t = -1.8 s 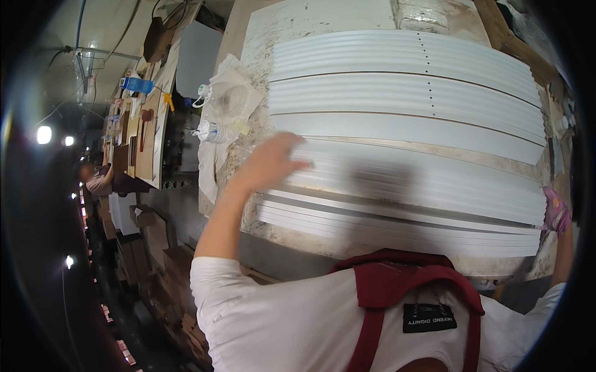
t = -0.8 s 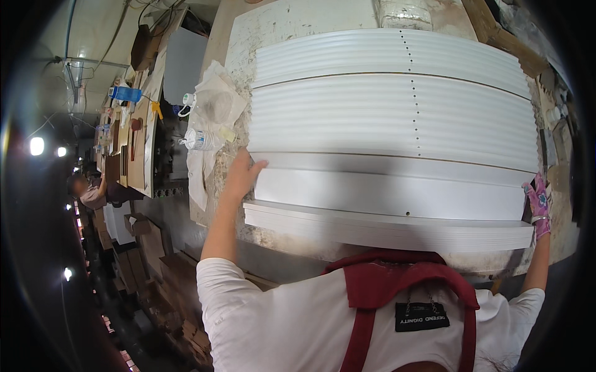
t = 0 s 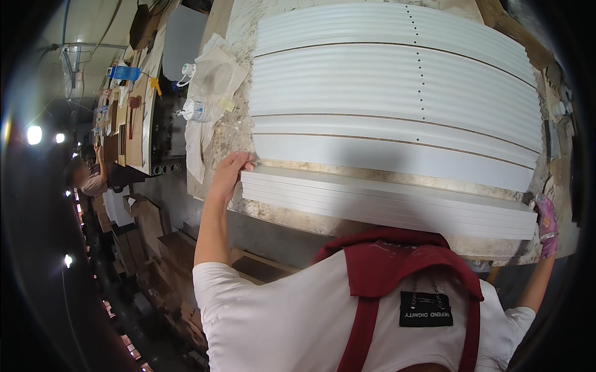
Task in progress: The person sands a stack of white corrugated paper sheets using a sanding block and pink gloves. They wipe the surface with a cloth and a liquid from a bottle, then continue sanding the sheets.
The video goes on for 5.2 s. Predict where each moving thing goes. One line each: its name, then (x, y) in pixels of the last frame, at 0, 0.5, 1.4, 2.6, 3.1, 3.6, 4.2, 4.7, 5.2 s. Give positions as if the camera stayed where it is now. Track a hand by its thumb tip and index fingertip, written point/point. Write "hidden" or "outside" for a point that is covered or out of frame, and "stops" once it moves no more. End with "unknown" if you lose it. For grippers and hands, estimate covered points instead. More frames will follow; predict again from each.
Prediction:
small stack of white slats: (389, 203) (386, 210) (396, 180) (413, 164) (418, 163) (411, 161) (394, 171) (393, 169) (404, 168)
left hand: (243, 151)/(250, 159) (250, 168)/(254, 182) (254, 174)/(239, 156) (234, 133)/(236, 128) (235, 115)/(240, 131) (221, 139)/(231, 130) (231, 118)/(246, 116) (250, 101)/(257, 107) (251, 72)/(256, 87)
right hand: (541, 204)/(537, 198) (533, 224)/(529, 215) (527, 209)/(534, 195) (530, 166)/(534, 159) (531, 155)/(535, 149) (540, 177)/(539, 167) (544, 162)/(536, 158) (536, 160)/(536, 147) (539, 128)/(536, 118)

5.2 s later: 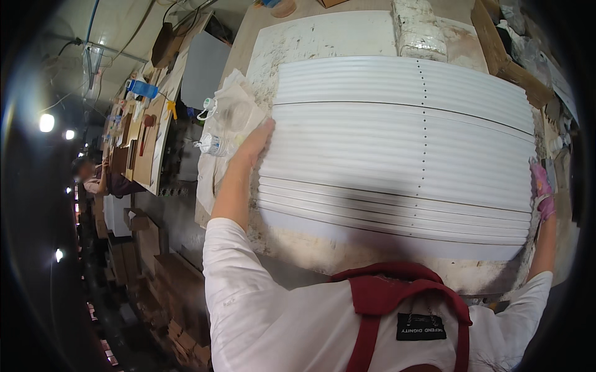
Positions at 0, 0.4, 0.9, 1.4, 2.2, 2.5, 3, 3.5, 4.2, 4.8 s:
large stack of white slats: (405, 128) (407, 133) (413, 127) (409, 127) (417, 127) stops
gray sanding block: (551, 176) (551, 176) (551, 176) (551, 176) (545, 165) (554, 185) (514, 249) (449, 195) (507, 193) (542, 234)
left hand: (270, 115)/(273, 129) (275, 100)/(274, 110) (279, 83)/(265, 79) (344, 66)/(328, 53) (384, 238)/(396, 197) (322, 189)/(305, 157) (260, 183)/(256, 174) (352, 195)/(355, 168) (379, 216)/(375, 175) (383, 229)/(386, 186)
right hand: (537, 165)/(535, 156) (524, 132)/(525, 134) (518, 109)/(521, 121) (549, 173)/(560, 161) (538, 171)/(548, 162) (550, 199)/(558, 187) (520, 249)/(531, 243) (457, 206)/(459, 189) (507, 205)/(518, 190) (534, 228)/(545, 211)

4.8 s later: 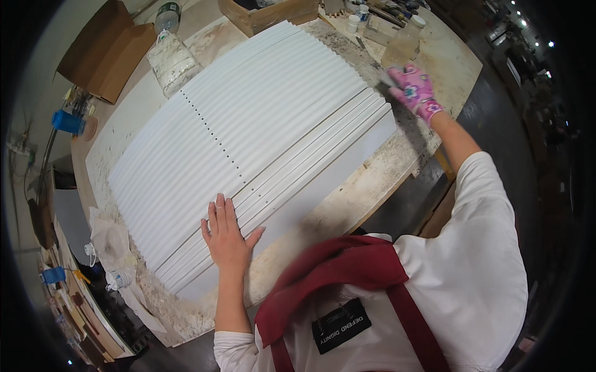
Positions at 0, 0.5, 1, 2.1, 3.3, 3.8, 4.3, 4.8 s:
gray sanding block: (389, 86) (382, 89) (390, 135) (369, 163) (366, 151) (362, 154) (347, 136) (350, 75)
left hand: (261, 229)/(227, 200) (260, 226)/(225, 198) (263, 191)/(260, 175) (414, 114)/(410, 110) (343, 80)/(347, 77) (359, 64)/(354, 70) (243, 189)/(217, 155) (275, 229)/(233, 203)
right hand: (379, 92)/(375, 71) (384, 106)/(376, 83) (385, 155)/(381, 124) (368, 185)/(363, 151) (365, 177)/(363, 142) (372, 178)/(363, 144) (355, 164)/(344, 126) (348, 94)/(333, 78)

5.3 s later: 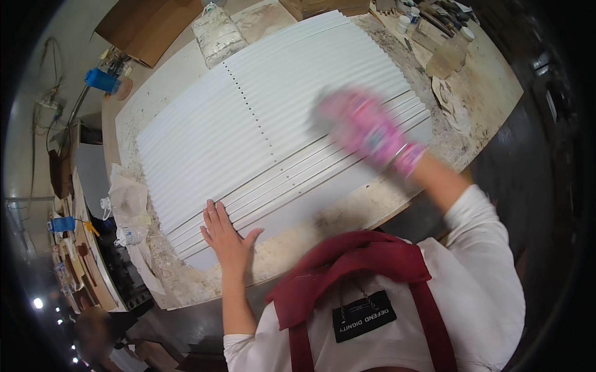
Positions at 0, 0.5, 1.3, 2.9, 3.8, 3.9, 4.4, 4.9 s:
gray sanding block: (326, 112) (328, 145) (298, 164) (271, 166) (205, 201) (175, 221) (313, 115) (246, 135)
left hand: (262, 229)/(218, 205) (261, 228)/(219, 202) (211, 252)/(189, 246) (213, 247)/(187, 240) (211, 248)/(187, 232) (209, 248)/(187, 233) (188, 228)/(168, 212) (185, 228)/(172, 211)
right hand: (334, 138)/(334, 111) (344, 150)/(337, 129) (317, 183)/(293, 160) (288, 183)/(266, 164) (213, 210)/(199, 195) (178, 230)/(169, 214) (321, 126)/(309, 102) (261, 150)/(243, 130)

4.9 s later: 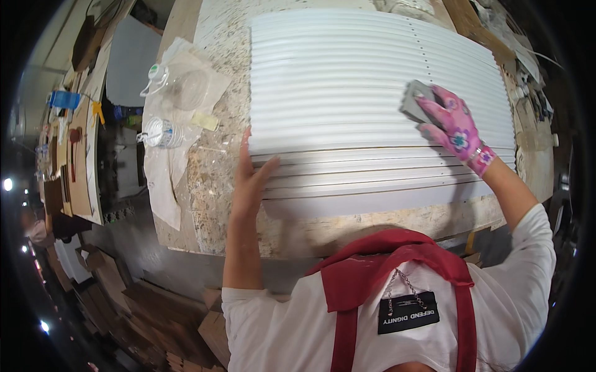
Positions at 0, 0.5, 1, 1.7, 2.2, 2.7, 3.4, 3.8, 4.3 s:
gray sanding block: (419, 102) (312, 109) (430, 94) (484, 126) (435, 99) (463, 94) (498, 96) (329, 72) (297, 82)
left hand: (278, 160)/(255, 129) (279, 157)/(252, 129) (263, 141)/(227, 112) (314, 94)/(305, 67) (315, 92)/(307, 66) (315, 93)/(307, 69) (252, 97)/(230, 73) (229, 108)/(231, 105) (273, 118)/(251, 95)
right hand: (426, 126)/(421, 96) (325, 130)/(308, 100) (427, 114)/(421, 96) (483, 144)/(486, 121) (434, 112)/(431, 100) (465, 104)/(462, 93) (493, 102)/(495, 88) (338, 99)/(330, 72) (315, 105)/(301, 79)

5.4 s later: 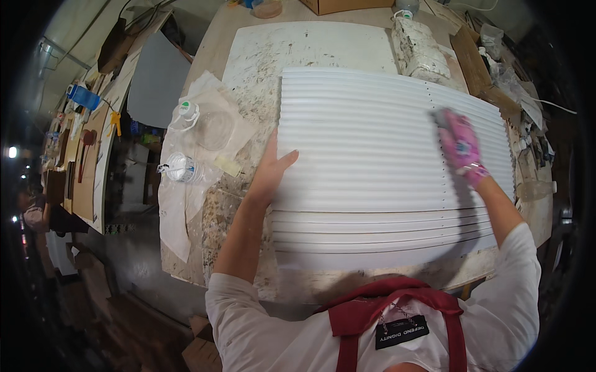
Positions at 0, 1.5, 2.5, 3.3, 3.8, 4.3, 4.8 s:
gray sanding block: (444, 121) (296, 136) (289, 77) (301, 131) (365, 179) (335, 157) (367, 56)
left hand: (299, 149)/(279, 129) (297, 151)/(284, 126) (294, 155)/(287, 131) (286, 160)/(280, 134) (263, 77)/(273, 78) (277, 72)/(291, 75) (282, 77)/(295, 75)
right hand: (443, 130)/(441, 114) (312, 154)/(290, 131) (297, 93)/(293, 76) (314, 111)/(310, 94) (381, 207)/(359, 177) (351, 91)/(345, 75) (372, 69)/(370, 48)

